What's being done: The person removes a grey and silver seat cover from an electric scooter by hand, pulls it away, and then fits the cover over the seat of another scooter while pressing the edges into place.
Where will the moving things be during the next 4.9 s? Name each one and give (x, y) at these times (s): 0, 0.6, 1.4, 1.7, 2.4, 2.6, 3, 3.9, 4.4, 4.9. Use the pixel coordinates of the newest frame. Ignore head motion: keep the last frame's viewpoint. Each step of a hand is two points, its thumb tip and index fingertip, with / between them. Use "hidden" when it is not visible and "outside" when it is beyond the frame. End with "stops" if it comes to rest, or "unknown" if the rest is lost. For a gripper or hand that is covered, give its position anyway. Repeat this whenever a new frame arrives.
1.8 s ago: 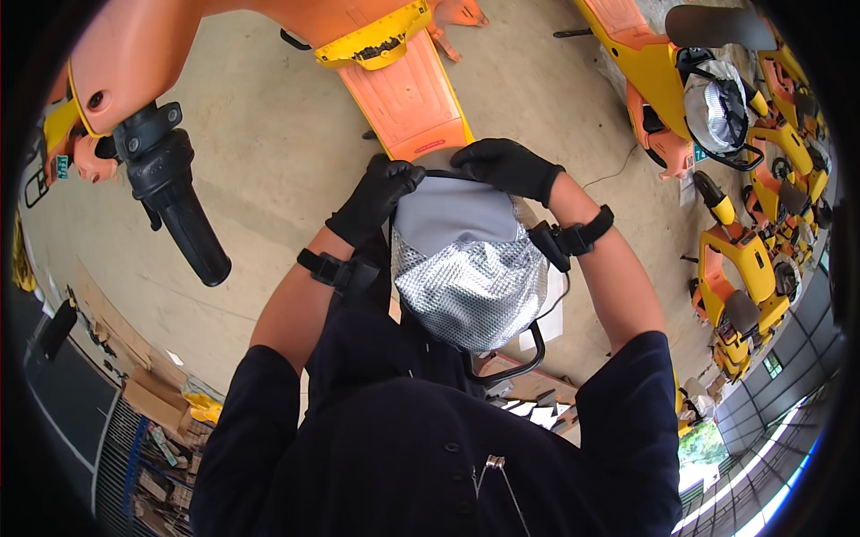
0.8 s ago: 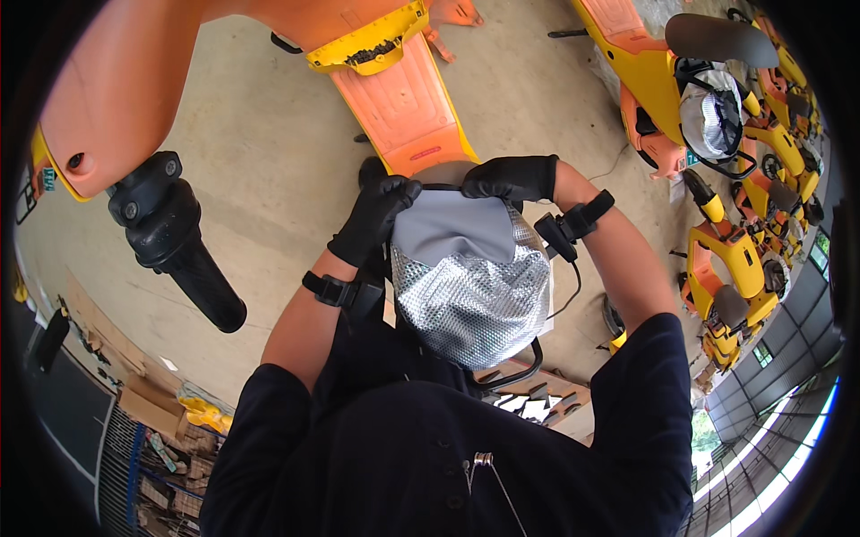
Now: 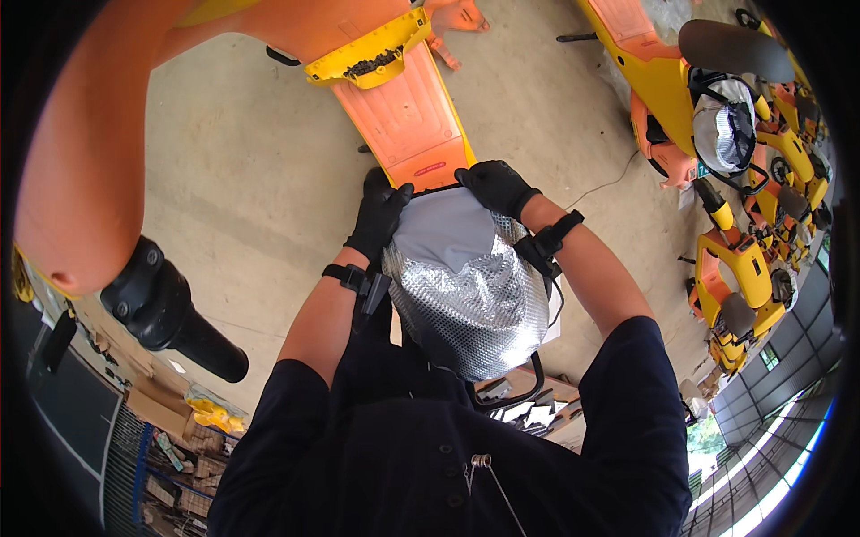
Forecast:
left hand: (410, 191)/(407, 188) (404, 200)/(398, 210) (401, 199)/(392, 222) (401, 198)/(393, 218) (387, 230)/(394, 232) (390, 239)/(394, 229) (383, 232)/(382, 232) (384, 228)/(395, 236) (390, 238)/(384, 240) (398, 249)/(391, 232)
right hand: (458, 174)/(472, 189) (459, 178)/(473, 183) (461, 174)/(472, 184) (463, 173)/(472, 182) (493, 185)/(497, 191) (493, 186)/(498, 199) (496, 186)/(501, 192) (489, 186)/(498, 203) (492, 188)/(495, 200) (496, 196)/(505, 189)

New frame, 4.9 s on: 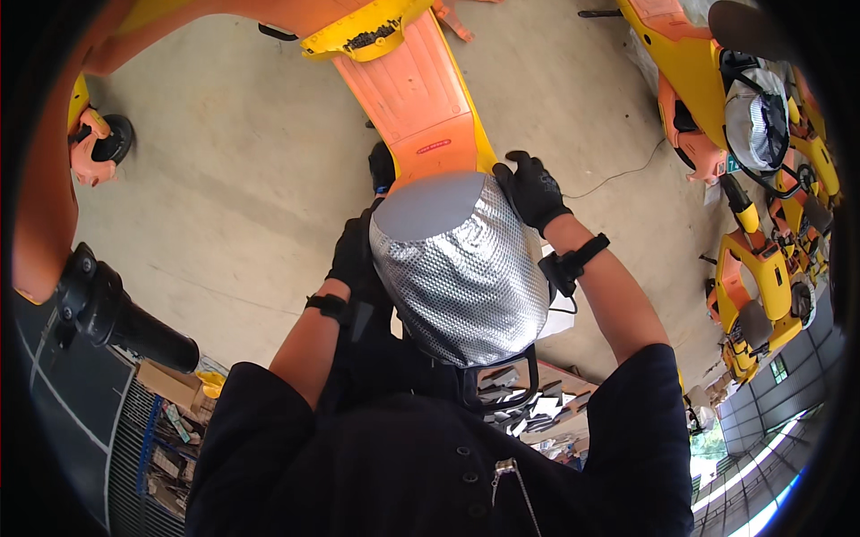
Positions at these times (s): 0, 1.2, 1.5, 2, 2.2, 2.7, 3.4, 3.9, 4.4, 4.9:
grey and silver seat cover: (460, 267) (472, 270) (460, 277) (436, 150) (395, 123) (327, 86) (286, 110) (288, 95) (265, 111) (292, 109)
hinged scooter seat: hidden (494, 249) (499, 243) (494, 128) (465, 124) (375, 110) (349, 134) (348, 127) (329, 138) (354, 130)
left hand: (391, 229)/(386, 210) (378, 251)/(388, 251) (377, 248)/(384, 255) (390, 234)/(357, 206) (379, 237)/(361, 220) (324, 230)/(333, 206) (308, 254)/(309, 249) (319, 313)/(301, 327) (274, 290)/(243, 330) (326, 238)/(326, 242)
right hand: (501, 174)/(513, 166) (575, 259)/(564, 237) (599, 329)/(598, 255) (556, 218)/(561, 172) (519, 194)/(547, 153) (475, 486)/(452, 490) (428, 285)/(421, 281) (368, 191)/(351, 203) (365, 198)/(345, 212) (362, 209)/(346, 226)

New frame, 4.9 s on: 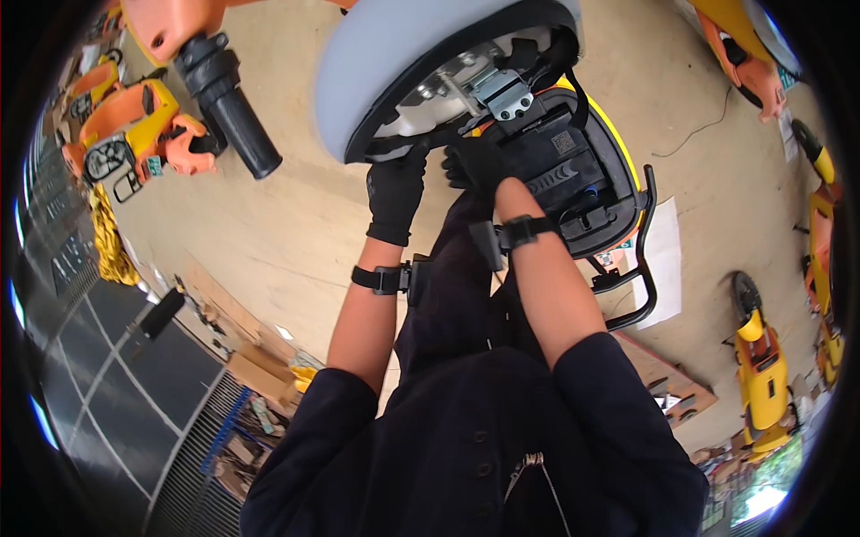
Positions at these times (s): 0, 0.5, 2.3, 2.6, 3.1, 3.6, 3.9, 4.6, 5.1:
grey and silver seat cover: (383, 47) (408, 42) (396, 41) (391, 47) (402, 51) (440, 2) (429, 2) outside outside
hinged scooter seat: (441, 81) (441, 98) (444, 79) (442, 81) (446, 91) (460, 61) (453, 60) (474, 52) (469, 53)
left hand: (421, 149)/(422, 158) (408, 197)/(409, 205) (456, 136)/(459, 149) (457, 139)/(469, 153) (455, 123)/(446, 135) (440, 194)/(423, 187) (373, 92)/(268, 36) (414, 64)/(353, 3) (387, 86)/(341, 18)
right hand: (455, 134)/(442, 152) (414, 115)/(371, 53) (388, 56)/(332, 9) (386, 57)/(327, 8) (407, 80)/(333, 15) (562, 101)/(590, 102) (552, 57)/(566, 69) (570, 56)/(583, 52) (554, 75)/(569, 72)

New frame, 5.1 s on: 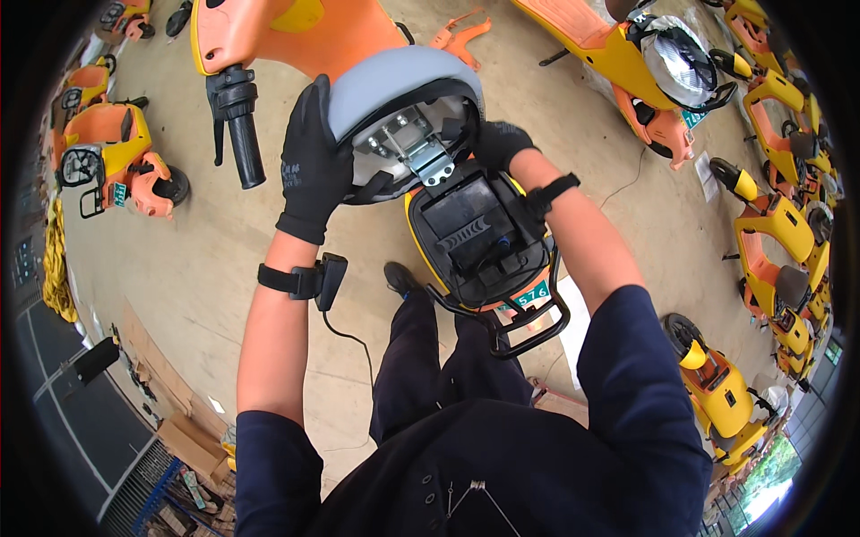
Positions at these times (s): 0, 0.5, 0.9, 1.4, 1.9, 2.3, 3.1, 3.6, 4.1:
grey and silver seat cover: (396, 74) (340, 109) (339, 113) (339, 115) (337, 114) (349, 113) (369, 106) (475, 226) (479, 229)
hinged scooter seat: (403, 126) (385, 134) (385, 135) (382, 137) (379, 138) (389, 141) (394, 131) (465, 228) (464, 229)
left hand: (342, 140)/(323, 84) (339, 180)/(332, 187) (330, 197)/(322, 205) (341, 197)/(344, 209) (378, 201)/(382, 207) (385, 233)/(363, 211) (378, 161)/(323, 112) (466, 331)/(463, 299) (394, 219)/(409, 220)
right hand: (469, 145)/(483, 142) (352, 90)/(360, 62) (342, 73)/(364, 55) (340, 77)/(360, 58) (349, 73)/(360, 56) (370, 69)/(379, 48) (413, 49)/(413, 28) (543, 213)/(548, 206) (541, 196)/(546, 188)

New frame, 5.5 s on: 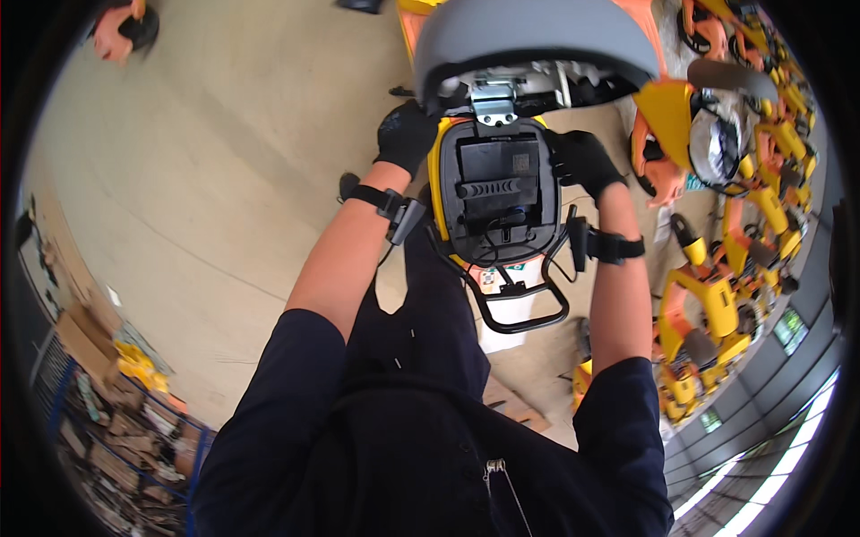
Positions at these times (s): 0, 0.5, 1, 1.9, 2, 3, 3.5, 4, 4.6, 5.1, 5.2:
grey and silver seat cover: (531, 30) outside (406, 1) outside outside outside outside (511, 191) (510, 204) (547, 159) (550, 147)
hinged scooter seat: (527, 70) (496, 63) (496, 63) (496, 63) (496, 63) (493, 53) (465, 43) (500, 194) (509, 209) (547, 155) (551, 148)
left hand: (445, 110)/(426, 116) (390, 128)/(395, 118) (407, 126)/(410, 116) (409, 147)/(423, 127) (395, 157)/(404, 134) (417, 73)/outside (394, 46)/(404, 4) (404, 266)/(436, 233) (444, 130)/(447, 127) (431, 127)/(445, 133) (441, 122)/(455, 133)
right hand: (545, 134)/(550, 146) (434, 113)/(416, 122) (409, 112)/(394, 116) (396, 126)/(394, 128) (405, 121)/(396, 126) (428, 104)/(383, 113) (421, 105)/(393, 127) (595, 262)/(576, 237) (581, 268)/(564, 260) (652, 175)/(653, 152) (640, 177)/(657, 140)

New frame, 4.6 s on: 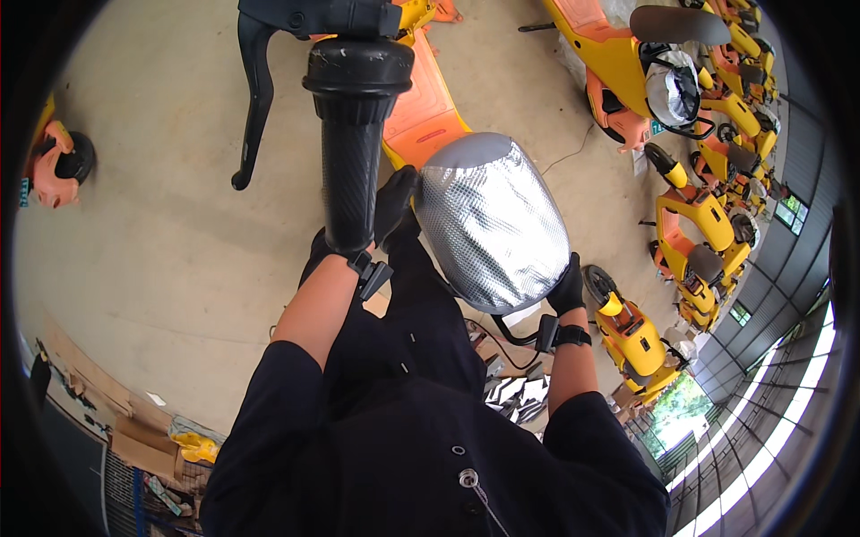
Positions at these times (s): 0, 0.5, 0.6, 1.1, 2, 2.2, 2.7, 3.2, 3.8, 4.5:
grey and silver seat cover: (492, 223) (515, 191) (516, 184) (500, 223) (484, 223) (511, 226) (512, 192) (511, 211) (496, 228) (482, 224)
hinged scooter seat: (492, 223) (515, 191) (517, 184) (502, 223) (485, 223) (511, 226) (510, 193) (506, 213) (495, 227) (482, 223)
left hand: (412, 181)/(412, 172) (399, 181)/(412, 178) (408, 179)/(423, 184) (417, 186)/(433, 186) (396, 208)/(404, 200) (417, 204)/(430, 202) (411, 189)/(422, 196) (411, 176)/(426, 178) (414, 164)/(429, 174) (415, 161)/(406, 182)
right hand: (569, 253)/(553, 248) (615, 193)/(612, 166) (604, 196)/(614, 158) (596, 254)/(568, 246) (574, 267)/(571, 250) (598, 268)/(602, 240) (616, 193)/(605, 174) (621, 240)/(605, 212) (586, 262)/(569, 251) (562, 254)/(558, 255)

